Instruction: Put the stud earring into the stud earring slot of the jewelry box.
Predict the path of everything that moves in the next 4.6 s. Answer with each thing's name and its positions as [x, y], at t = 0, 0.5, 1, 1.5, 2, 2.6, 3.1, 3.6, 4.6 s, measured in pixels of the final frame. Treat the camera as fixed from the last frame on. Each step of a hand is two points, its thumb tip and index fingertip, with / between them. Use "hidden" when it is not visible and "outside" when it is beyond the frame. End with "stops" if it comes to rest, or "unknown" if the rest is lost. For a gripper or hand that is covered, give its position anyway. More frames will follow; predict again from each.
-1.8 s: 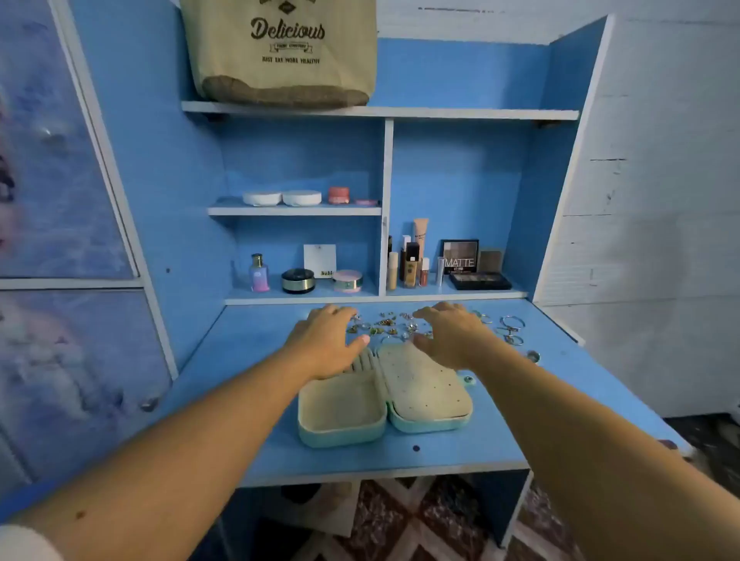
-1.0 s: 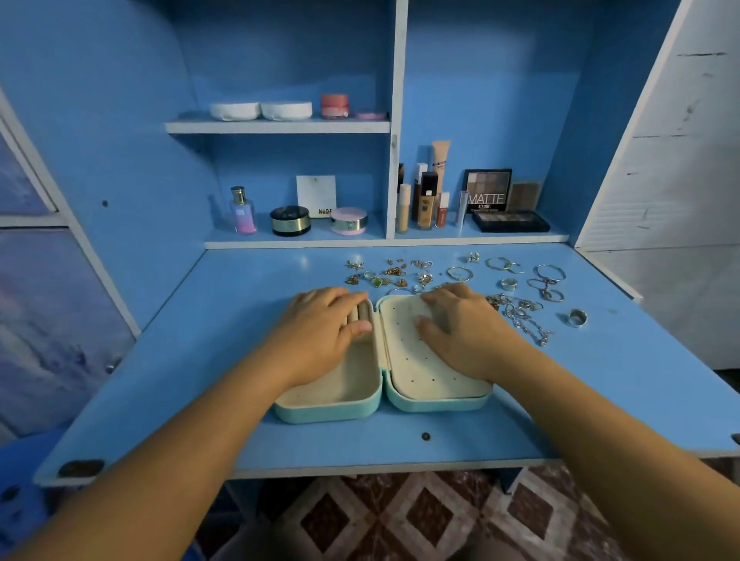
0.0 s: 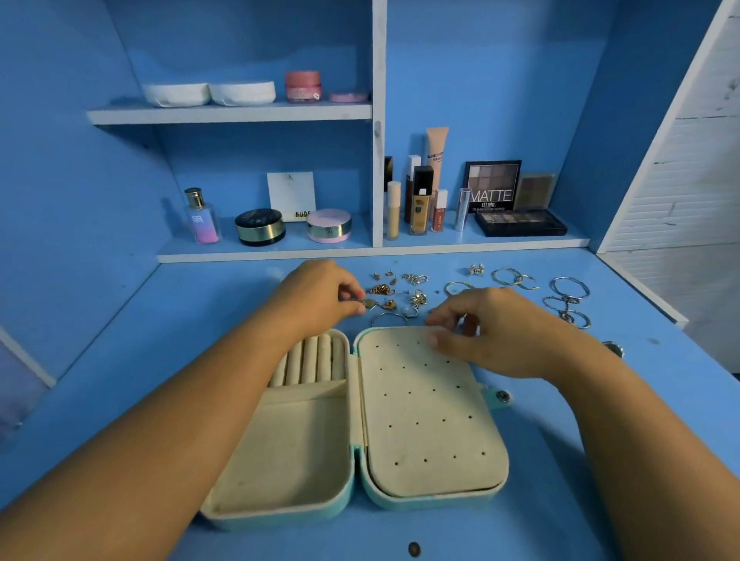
cream perforated earring panel of the jewelry box: [428, 411] [428, 411] [434, 403] [409, 385] [399, 379] [392, 381] [382, 376] [381, 374] [343, 384]
round green and gold stud earring: [370, 303] [371, 301] [390, 338] [388, 295] [381, 287] [377, 286] [371, 280] hidden hidden
left hand: [366, 307]/[364, 295] [370, 301]/[368, 299] [386, 337]/[399, 335] [385, 299]/[402, 291] [377, 288]/[393, 286] [377, 288]/[398, 290] [381, 270]/[375, 267] [388, 458]/[404, 254] [340, 316]/[357, 256]
right hand: [429, 334]/[423, 323] [424, 337]/[433, 325] [443, 320]/[430, 314] [413, 295]/[393, 275] [407, 306]/[380, 268] [398, 311]/[377, 270] [386, 307]/[371, 272] [379, 311]/[370, 275] [436, 282]/[438, 281]

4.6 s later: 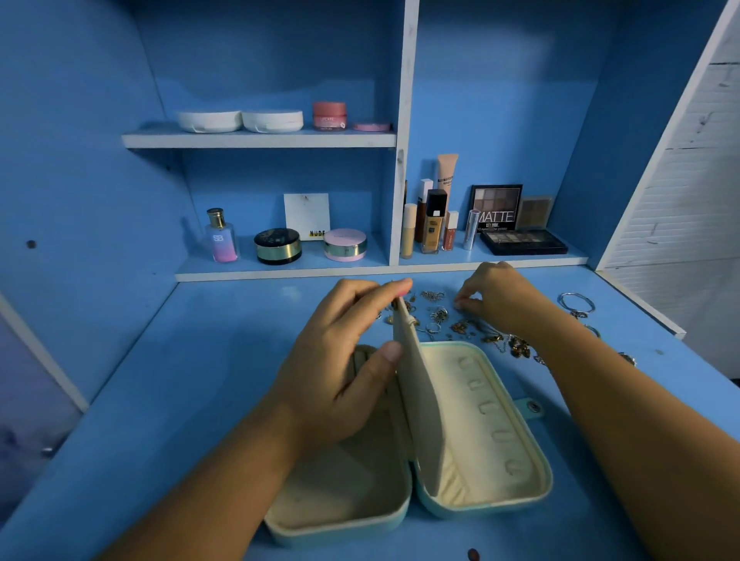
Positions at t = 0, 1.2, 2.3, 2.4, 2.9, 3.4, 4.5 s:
cream perforated earring panel of the jewelry box: [420, 396] [432, 393] [429, 381] [427, 381] [428, 385] [427, 382] [422, 387]
left hand: [397, 333]/[404, 276] [435, 347]/[420, 281] [425, 353]/[406, 305] [425, 353]/[406, 305] [422, 354]/[407, 305] [419, 354]/[407, 303] [403, 309]/[393, 296]
right hand: [455, 299]/[456, 298] [433, 360]/[448, 369] [415, 291]/[417, 304] [419, 294]/[415, 303] [412, 299]/[409, 306] [408, 306]/[403, 306] [406, 313]/[399, 309]

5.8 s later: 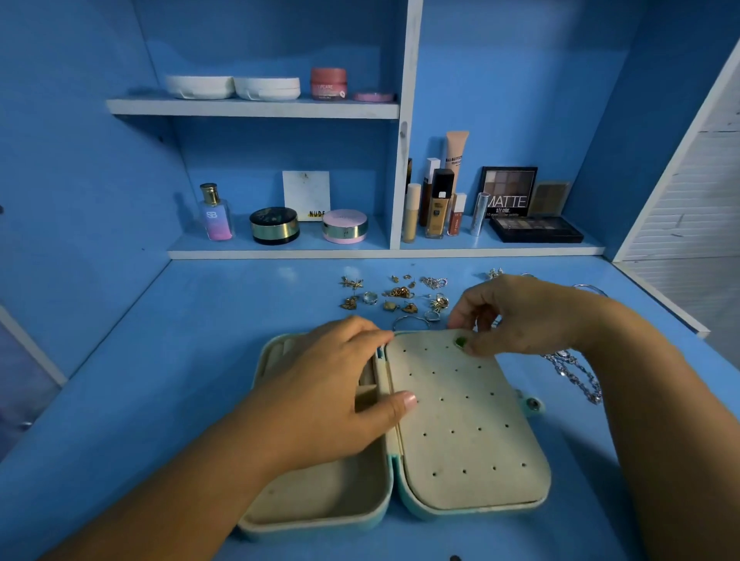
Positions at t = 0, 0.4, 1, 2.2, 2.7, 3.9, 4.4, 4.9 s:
cream perforated earring panel of the jewelry box: [462, 419] [460, 419] [460, 419] [467, 410] [470, 401] [462, 399] [420, 376] [407, 382]
round green and gold stud earring: [390, 307] [388, 305] hidden hidden [466, 320] [470, 321] [412, 311] [402, 311]
left hand: [422, 387]/[403, 310] [419, 382]/[403, 307] [420, 385]/[404, 316] [448, 341]/[442, 341] [454, 330]/[461, 308] [473, 349]/[457, 306] [457, 499]/[410, 300] [435, 478]/[404, 309]
right hand: [460, 347]/[450, 335] [393, 299]/[393, 292] [432, 340]/[436, 341] [483, 321]/[469, 310] [482, 318]/[458, 281] [481, 327]/[445, 296] [415, 362]/[399, 296] [466, 291]/[452, 273]

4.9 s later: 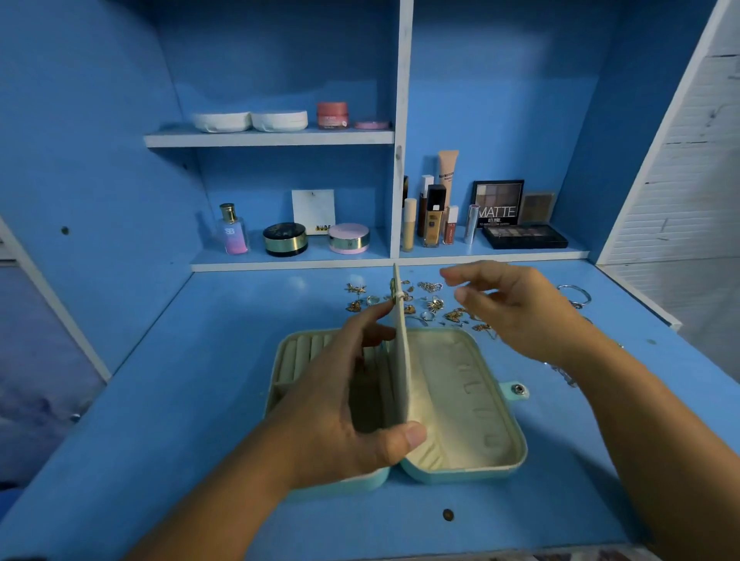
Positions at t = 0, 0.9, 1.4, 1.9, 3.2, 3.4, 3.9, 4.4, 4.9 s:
cream perforated earring panel of the jewelry box: [401, 359] [399, 353] [402, 355] [400, 355] [400, 352] [400, 354] [400, 353] [402, 353] [424, 355]
round green and gold stud earring: [393, 298] hidden hidden [395, 300] [395, 300] [396, 300] [397, 299] [400, 300] [461, 356]
left hand: [425, 435]/[399, 304] [426, 446]/[388, 289] [419, 431]/[398, 302] stops
right hand: [454, 289]/[441, 274] [393, 299]/[393, 301] [479, 277]/[466, 276] [444, 314]/[442, 315] [414, 292]/[402, 300] [413, 291]/[402, 300] [411, 294]/[402, 302] [412, 293]/[402, 303] [426, 277]/[412, 269]

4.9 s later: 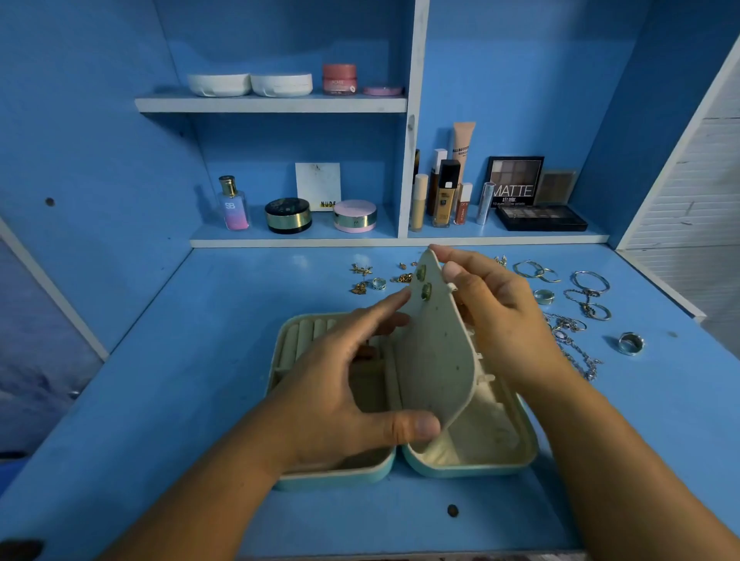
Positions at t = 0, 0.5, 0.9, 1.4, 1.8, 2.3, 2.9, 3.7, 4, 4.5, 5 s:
cream perforated earring panel of the jewelry box: [435, 347] [468, 383] [462, 393] stops
small gold ornate earring: [415, 293] [415, 293] [415, 293] [415, 292] [415, 292] [421, 306] [431, 328] [430, 328] [420, 329] [414, 336] [412, 338]
left hand: [438, 424]/[412, 290] [385, 364]/[366, 299] [382, 356]/[362, 298] [382, 352]/[357, 294] [381, 351]/[356, 294] [381, 350]/[356, 292] [384, 358]/[359, 302] [412, 332]/[409, 315] [420, 340]/[415, 311] [419, 343]/[418, 320] [420, 346]/[415, 331]
right hand: [439, 262]/[423, 252] [464, 315]/[453, 302] [442, 302]/[437, 292] [417, 287]/[413, 281] [413, 279]/[421, 280] [416, 280]/[430, 283] [441, 313]/[440, 312] [435, 327]/[423, 321] [422, 331]/[428, 328] [422, 333]/[421, 334] [420, 332]/[418, 331]

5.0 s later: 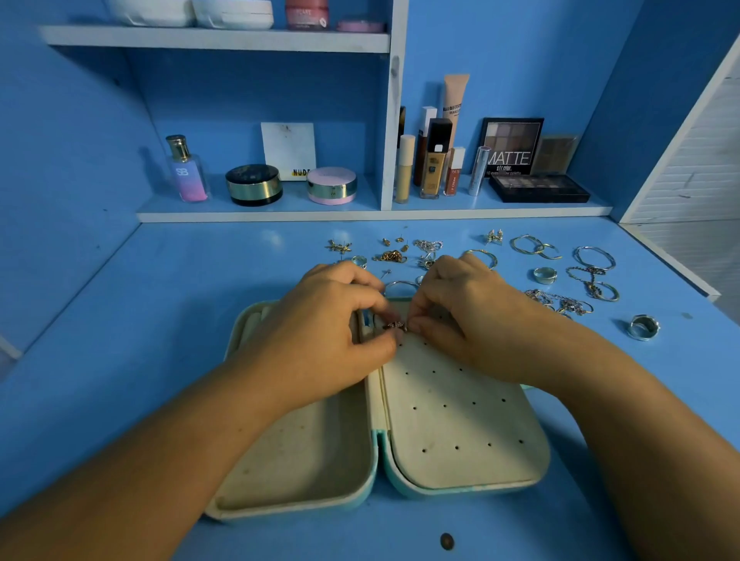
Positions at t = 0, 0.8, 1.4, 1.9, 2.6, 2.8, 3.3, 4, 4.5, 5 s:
small gold ornate earring: [398, 326] [399, 309] [395, 300] [397, 296] [396, 296] [395, 303] [403, 299] [400, 309] [398, 303] [400, 320]
left hand: [407, 336]/[401, 318] [393, 305]/[395, 309] [391, 299]/[395, 302] [386, 291]/[403, 285] [383, 291]/[395, 292] [384, 299]/[395, 297] [403, 297]/[401, 290] [393, 299]/[396, 290] [397, 291]/[401, 289] [401, 311]/[404, 314]
right hand: [407, 319]/[404, 318] [410, 306]/[400, 304] [398, 308]/[399, 306] [402, 300]/[403, 279] [404, 301]/[407, 300] [408, 300]/[405, 306] [403, 289]/[401, 302] [402, 289]/[402, 298] [401, 292]/[400, 297] [443, 297]/[447, 299]

